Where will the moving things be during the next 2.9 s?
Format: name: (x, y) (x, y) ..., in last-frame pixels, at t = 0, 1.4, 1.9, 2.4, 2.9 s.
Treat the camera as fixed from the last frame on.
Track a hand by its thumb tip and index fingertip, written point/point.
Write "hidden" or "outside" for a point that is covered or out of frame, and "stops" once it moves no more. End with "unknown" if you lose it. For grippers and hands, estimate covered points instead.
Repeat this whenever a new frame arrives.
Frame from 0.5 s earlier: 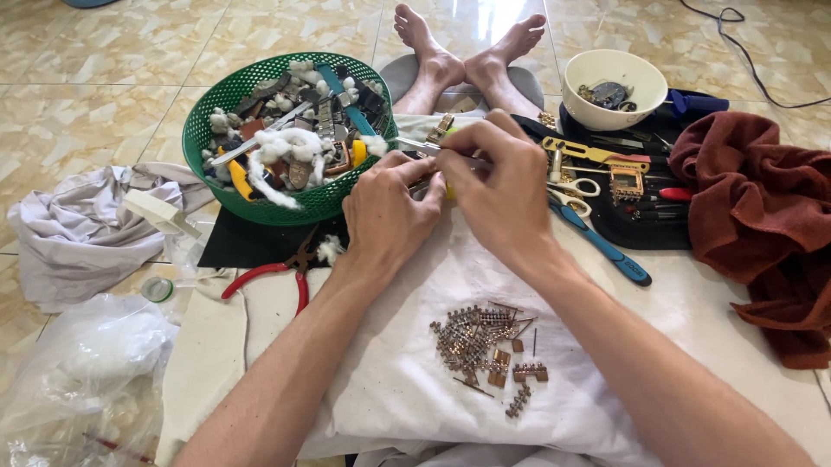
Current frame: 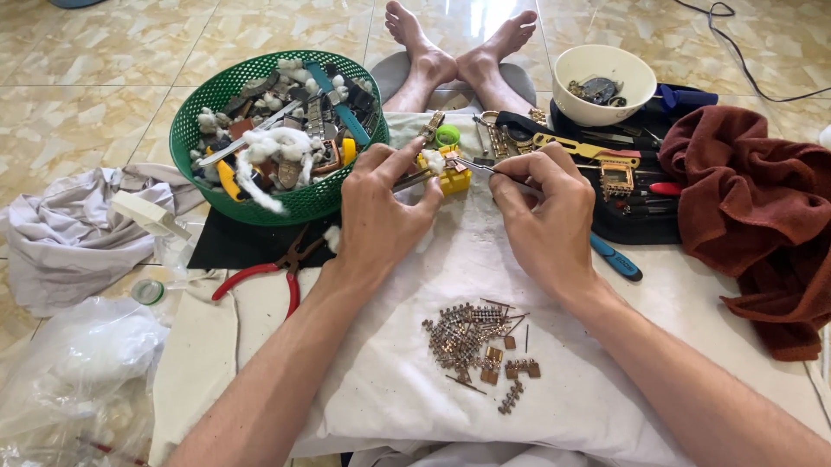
left hand: (436, 183)/(425, 138) (421, 153)/(422, 178) (394, 148)/(407, 145) (400, 149)/(411, 127) (409, 150)/(405, 135)

